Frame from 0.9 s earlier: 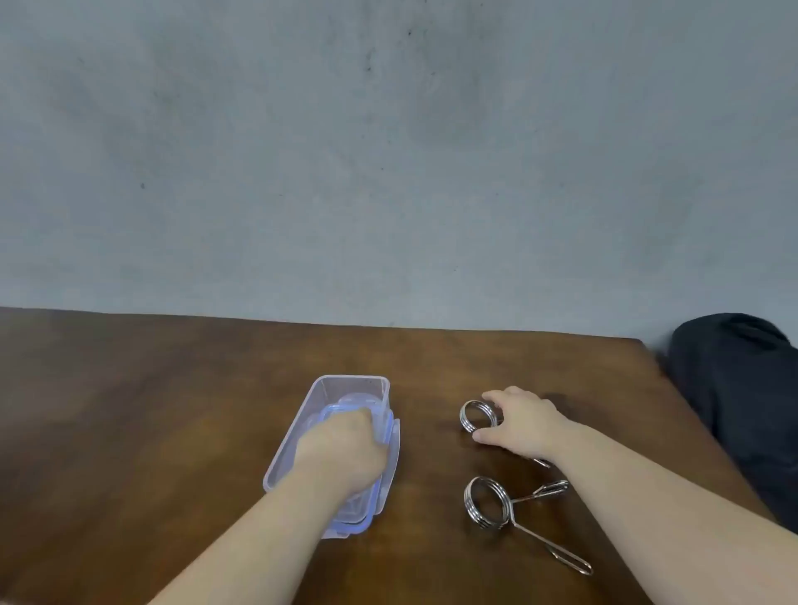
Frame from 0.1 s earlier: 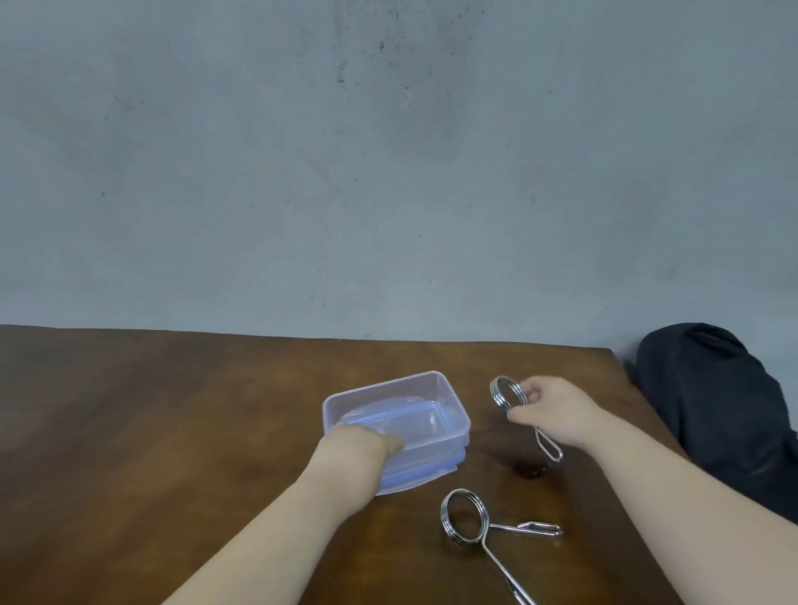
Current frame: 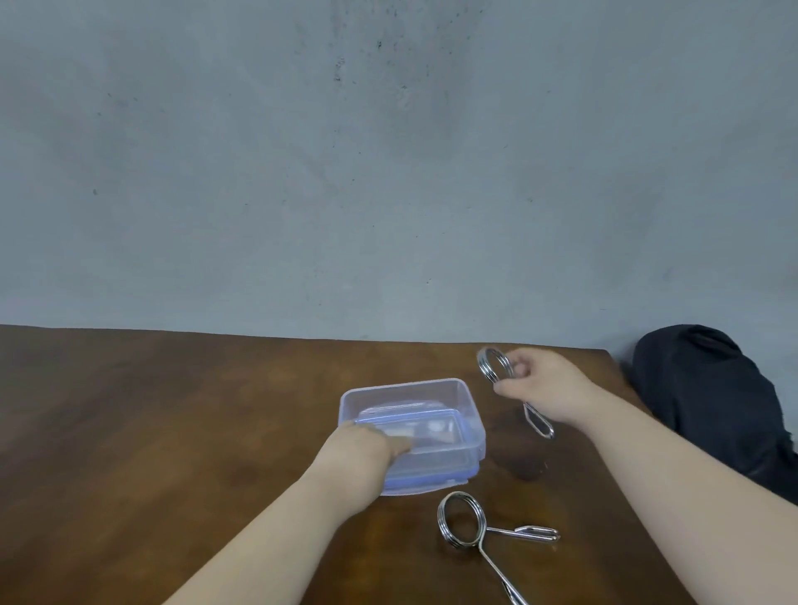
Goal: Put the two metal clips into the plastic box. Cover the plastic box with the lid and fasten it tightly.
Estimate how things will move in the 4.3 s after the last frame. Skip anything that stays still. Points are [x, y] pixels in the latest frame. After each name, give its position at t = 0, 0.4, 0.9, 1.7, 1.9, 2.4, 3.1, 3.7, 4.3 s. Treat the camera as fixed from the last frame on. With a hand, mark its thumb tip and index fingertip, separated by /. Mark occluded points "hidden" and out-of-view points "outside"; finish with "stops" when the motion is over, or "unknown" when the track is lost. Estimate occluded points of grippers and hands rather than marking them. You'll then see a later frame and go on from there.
clear plastic box: [413, 430] [420, 433] [417, 430] [420, 432] [420, 432] [420, 432] [420, 432] [449, 404] [466, 440]
clear lid with blue rim: [413, 449] [420, 450] [416, 453] [420, 451] [420, 451] [420, 451] [420, 451] [423, 454] [411, 497]
metal spring clip: [514, 385] [426, 403] [386, 431] stops
metal spring clip: [487, 535] [487, 535] [487, 535] [484, 548] [480, 563] [406, 400] [392, 420] [465, 420] [465, 420]
left hand: [360, 456]/[402, 439] [377, 458]/[361, 402] [387, 483]/[374, 419] [384, 488]/[378, 432] [383, 486]/[378, 431] [378, 481]/[370, 421] [377, 481]/[380, 430] [390, 490]/[398, 459] [331, 418]/[332, 432]
right hand: [494, 387]/[500, 376] [423, 413]/[421, 401] [390, 451]/[383, 437] [461, 550]/[462, 495] [469, 575]/[460, 531] [409, 410]/[397, 380] [413, 429]/[406, 418] [465, 433]/[481, 439] [483, 480]/[488, 487]

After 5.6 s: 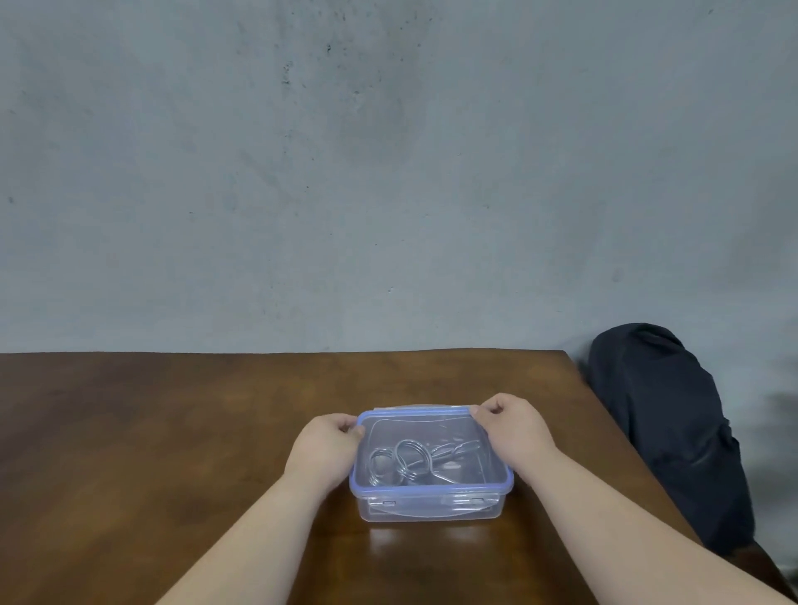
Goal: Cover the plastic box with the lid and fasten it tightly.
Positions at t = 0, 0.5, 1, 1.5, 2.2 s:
clear lid with blue rim: [430, 449] [431, 461] [431, 472] stops
left hand: [359, 425]/[373, 432] [352, 452]/[373, 451] [363, 459]/[381, 459] [352, 465]/[354, 427] [401, 550]/[395, 424]
right hand: [473, 405]/[480, 423] [482, 416]/[470, 418] [486, 422]/[475, 417] [486, 432]/[466, 414] [473, 547]/[451, 420]

